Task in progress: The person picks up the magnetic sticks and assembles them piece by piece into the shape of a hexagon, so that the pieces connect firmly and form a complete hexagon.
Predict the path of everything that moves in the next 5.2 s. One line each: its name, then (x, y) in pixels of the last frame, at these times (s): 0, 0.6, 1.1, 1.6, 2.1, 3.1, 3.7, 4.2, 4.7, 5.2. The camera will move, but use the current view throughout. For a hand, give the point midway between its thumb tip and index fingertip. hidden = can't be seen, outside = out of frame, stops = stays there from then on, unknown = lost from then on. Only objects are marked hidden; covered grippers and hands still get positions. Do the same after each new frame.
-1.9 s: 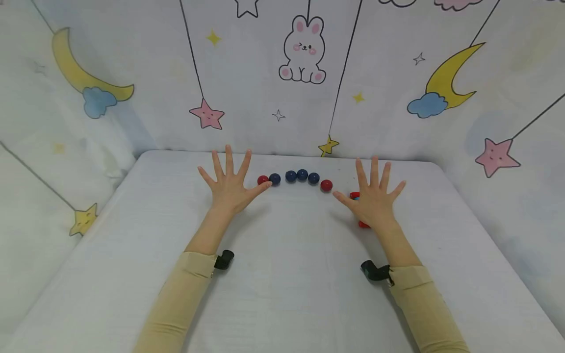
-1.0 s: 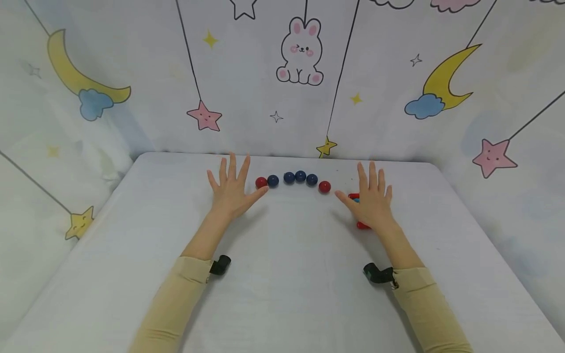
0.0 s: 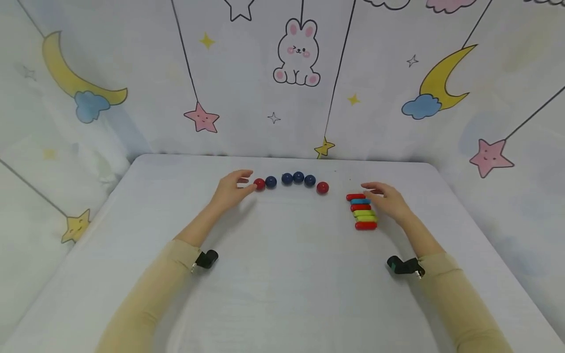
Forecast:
red magnetic ball: (260, 183) (260, 183) (259, 182) (257, 188) (262, 206) (268, 235) (268, 237) (271, 239) stops
red magnetic stick: (356, 197) (356, 197) (355, 196) (354, 197) (354, 197) (346, 195) (331, 202) (315, 219) (295, 234) (287, 236)
left hand: (255, 179) (259, 182) (262, 182) (259, 187) (262, 205) (269, 236) (270, 238) (272, 240) stops
right hand: (366, 190) (362, 194) (361, 194) (361, 195) (361, 194) (353, 194) (336, 204) (319, 221) (300, 235) (292, 238)

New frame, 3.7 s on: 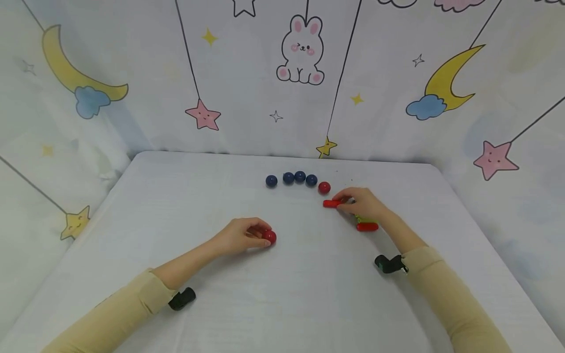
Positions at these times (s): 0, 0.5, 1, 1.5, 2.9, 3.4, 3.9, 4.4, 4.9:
red magnetic ball: (269, 237) (272, 239) (272, 240) (273, 241) (272, 242) (273, 243) (272, 242) (272, 242) (273, 249)
red magnetic stick: (333, 203) (316, 220) (296, 235) (289, 236) (288, 237) (288, 237) stops
red magnetic ball: (324, 187) (324, 187) (324, 187) (324, 187) (323, 189) (312, 211) (308, 227) stops
left hand: (270, 238) (272, 240) (274, 242) (274, 244) (274, 244) (274, 245) (274, 244) (274, 245) (296, 235)
right hand: (338, 204) (321, 221) (301, 235) (293, 238) (324, 189) (313, 210) (310, 225) (305, 230) (305, 229)

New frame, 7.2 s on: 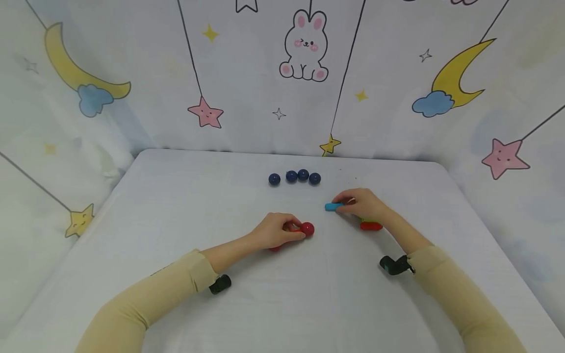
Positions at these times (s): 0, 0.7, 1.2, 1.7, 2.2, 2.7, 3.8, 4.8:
red magnetic ball: (275, 248) (275, 248) (265, 249) (256, 253) (257, 253) (257, 253) (257, 253) (246, 258)
red magnetic ball: (307, 228) (306, 229) (298, 229) (288, 227) (289, 227) (288, 228) (289, 227) hidden
light blue magnetic stick: (335, 206) (322, 224) (314, 227) (302, 227) (305, 226) (305, 227) (306, 226) (300, 225)
dark blue magnetic ball: (314, 178) (314, 178) (314, 178) (314, 178) (314, 178) (314, 179) (321, 222) (311, 224)
right hand: (338, 207) (324, 225) (316, 227) (307, 221) (323, 182) (317, 180) (322, 222) (315, 225)

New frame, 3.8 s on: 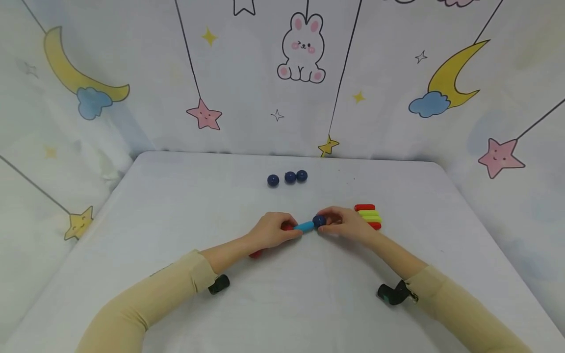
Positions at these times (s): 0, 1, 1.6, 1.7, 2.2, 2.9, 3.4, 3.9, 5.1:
red magnetic ball: (256, 254) (245, 259) (245, 259) (245, 259) (245, 259) (241, 260) hidden hidden hidden
dark blue magnetic ball: (320, 222) (310, 224) (310, 225) (309, 225) (309, 224) (305, 224) (292, 224) stops
red magnetic stick: (365, 207) (365, 207) (363, 208) (363, 208) (345, 205) (321, 220) (309, 223) stops
dark blue magnetic ball: (302, 176) (302, 176) (302, 176) (302, 176) (302, 176) (302, 176) (302, 176) (302, 176) (320, 217)
right hand: (321, 222) (314, 225) (366, 201) (368, 203) (349, 207) (322, 222) (311, 225) (310, 188) (321, 217)

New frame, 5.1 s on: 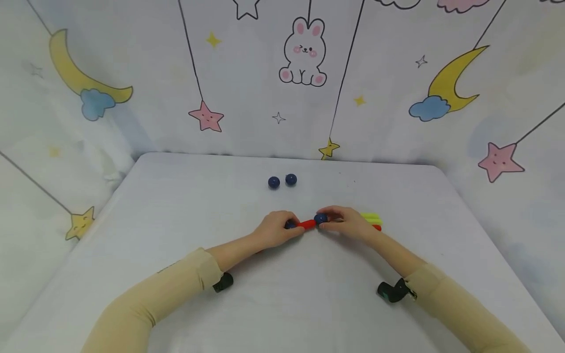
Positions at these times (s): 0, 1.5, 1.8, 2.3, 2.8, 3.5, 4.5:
dark blue magnetic ball: (320, 219) (322, 220) (322, 221) (319, 221) (315, 221) (305, 222) (296, 220)
yellow-green magnetic stick: (370, 216) (370, 216) (367, 215) (347, 214) (331, 219) (321, 221) (312, 221)
left hand: (304, 230) (319, 224) (319, 223) (318, 224) (314, 224) (312, 225) (307, 226)
right hand: (321, 219) (359, 209) (369, 213) (346, 215) (330, 220) (320, 222) (294, 180)

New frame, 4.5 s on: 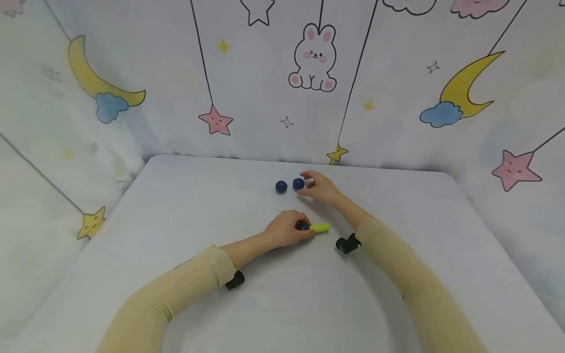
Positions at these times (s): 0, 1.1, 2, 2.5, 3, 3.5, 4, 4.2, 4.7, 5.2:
red magnetic ball: hidden hidden hidden (197, 277) (211, 286) (231, 281) (239, 280) (242, 278) (256, 275) (260, 275)
red magnetic stick: hidden hidden hidden (221, 261) (224, 263) (232, 260) (236, 259) (238, 258) (246, 258) (250, 258)
red magnetic ball: hidden hidden (236, 253) (236, 253) (234, 247) (232, 242) (233, 242) (233, 242) (238, 243) (240, 244)
light blue magnetic stick: hidden hidden (253, 244) (253, 244) (251, 241) (249, 235) (249, 234) (250, 232) stops
dark blue magnetic ball: hidden hidden (269, 236) (269, 236) (267, 233) (266, 230) (265, 226) (265, 224) (263, 218) (263, 217)
dark blue magnetic ball: (303, 226) (300, 222) (298, 219) (298, 221) (298, 221) (299, 219) stops
dark blue magnetic ball: (298, 183) (334, 223) (331, 218) (331, 219) (333, 223) (332, 224) (332, 226) (331, 226) stops
left hand: (314, 231) (312, 227) (293, 220) (223, 266) (225, 269) (233, 262) (236, 260) (238, 261) (247, 259) (251, 260)
right hand: (302, 184) (333, 223) (330, 220) (331, 221) (332, 224) (331, 225) (331, 226) (330, 228) stops

